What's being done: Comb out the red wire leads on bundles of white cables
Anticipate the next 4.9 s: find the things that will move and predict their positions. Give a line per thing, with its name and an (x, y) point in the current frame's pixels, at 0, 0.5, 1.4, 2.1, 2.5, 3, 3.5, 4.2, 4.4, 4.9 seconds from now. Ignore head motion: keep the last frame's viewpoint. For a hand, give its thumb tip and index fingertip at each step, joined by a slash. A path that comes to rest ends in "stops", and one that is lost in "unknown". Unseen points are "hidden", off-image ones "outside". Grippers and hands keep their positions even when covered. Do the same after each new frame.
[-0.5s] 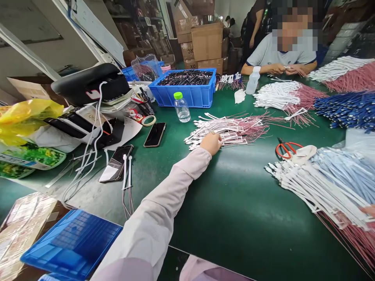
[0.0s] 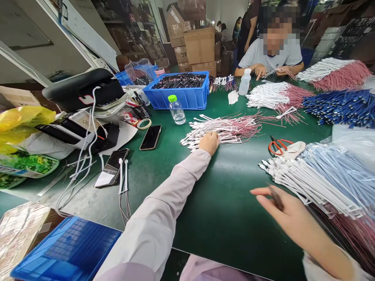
metal utility knife: (276, 198) (274, 195) (272, 188) (255, 191) (266, 193) (262, 200) (260, 203) (264, 193) (292, 184) (264, 191)
white cable bundle with red leads: (221, 140) (211, 134) (248, 179) (245, 185) (249, 187) (244, 196) (239, 201) (250, 170) (227, 159) (243, 188)
left hand: (218, 140)/(217, 138) (217, 127)/(216, 129) (246, 172)/(242, 169) (249, 177)/(245, 171) (247, 179)/(241, 175) (236, 160)/(240, 171) (218, 145)/(221, 154) (241, 163)/(247, 164) (228, 153)/(231, 157) (245, 171)/(248, 170)

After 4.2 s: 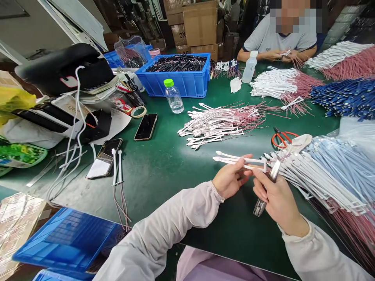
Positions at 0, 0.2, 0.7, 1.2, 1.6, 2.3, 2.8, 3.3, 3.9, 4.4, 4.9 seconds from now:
metal utility knife: (267, 188) (299, 179) (266, 185) (263, 191) (264, 193) (265, 196) (263, 197) (251, 189) (260, 199) (277, 202) (298, 206)
white cable bundle with red leads: (252, 163) (227, 151) (243, 182) (241, 188) (238, 187) (239, 181) (237, 183) (239, 178) (237, 183) hidden hidden
left hand: (243, 156)/(249, 156) (230, 144)/(233, 149) (247, 164)/(249, 163) (235, 152)/(238, 147) (226, 144)/(228, 144) (235, 152)/(239, 139) (231, 150)/(240, 140) (236, 150)/(237, 146) (234, 151)/(236, 148) (221, 143)/(224, 141) (216, 140)/(216, 138)
right hand: (254, 167)/(252, 171) (284, 158)/(281, 161) (243, 181)/(249, 193) (241, 188)/(247, 199) (241, 186)/(243, 197) (242, 180)/(242, 190) (240, 180)/(240, 191) (239, 185)/(242, 184) (238, 184)/(243, 191) unknown

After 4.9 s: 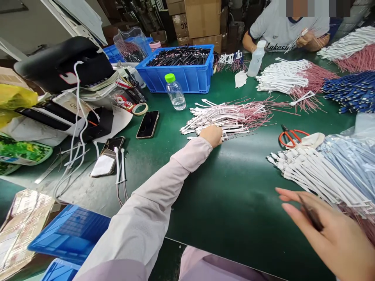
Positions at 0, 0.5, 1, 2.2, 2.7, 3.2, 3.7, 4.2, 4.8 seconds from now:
metal utility knife: (311, 214) (277, 185) (278, 186) (268, 188) (269, 188) (269, 189) (268, 190) (262, 198) (301, 189)
white cable bundle with red leads: (221, 135) (249, 178) (252, 177) (248, 186) (247, 185) (248, 186) (248, 190) (239, 198) (261, 171)
left hand: (220, 138)/(220, 136) (257, 169)/(249, 175) (256, 169)/(249, 168) (253, 175)/(247, 172) (252, 176)/(248, 168) (249, 178)/(250, 171) (251, 172)/(253, 172) (232, 145)/(234, 148) (216, 135)/(223, 144)
right hand: (281, 206)/(274, 194) (257, 172)/(254, 168) (258, 170)/(266, 176) (246, 179)/(252, 183) (246, 179)/(252, 184) (246, 179)/(249, 184) (245, 179)/(249, 185) (237, 189)/(244, 198) (270, 182)/(266, 179)

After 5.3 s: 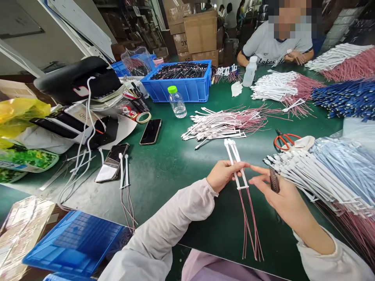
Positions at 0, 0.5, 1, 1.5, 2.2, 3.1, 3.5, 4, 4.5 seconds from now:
metal utility knife: (275, 193) (266, 201) (265, 202) (266, 200) (261, 205) (263, 209) (264, 201) (260, 206) (261, 204)
white cable bundle with red leads: (240, 180) (241, 188) (239, 191) (238, 189) (237, 190) (248, 187) (239, 187) (238, 192) (241, 188)
left hand: (247, 162)/(250, 166) (235, 151)/(239, 148) (230, 147)/(234, 149) (226, 142)/(227, 145) (235, 152)/(241, 150) (241, 170)/(249, 164) (240, 158)/(242, 154) (239, 157)/(241, 150) (236, 154)/(235, 149)
right hand: (256, 179)/(252, 171) (242, 187)/(245, 199) (241, 191)/(244, 202) (242, 187)/(244, 198) (239, 190)/(240, 201) (247, 184)/(246, 196) (242, 185)/(242, 197) (237, 192)/(238, 202) (239, 189)/(242, 200)

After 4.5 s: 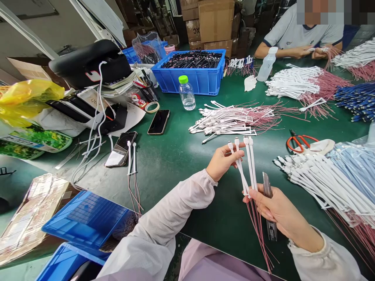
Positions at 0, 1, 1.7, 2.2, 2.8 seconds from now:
metal utility knife: (270, 206) (268, 206) (266, 208) (278, 200) (275, 196)
white cable bundle with red leads: (249, 187) (249, 188) (248, 188) (235, 190) (233, 172)
left hand: (247, 152)/(246, 147) (239, 143)/(236, 147) (250, 155)/(251, 150) (252, 156)/(253, 157) (256, 168)/(255, 169)
right hand: (247, 188)/(249, 199) (244, 191)/(249, 201) (242, 190)/(245, 199) (265, 176)/(255, 170) (267, 178)/(256, 167)

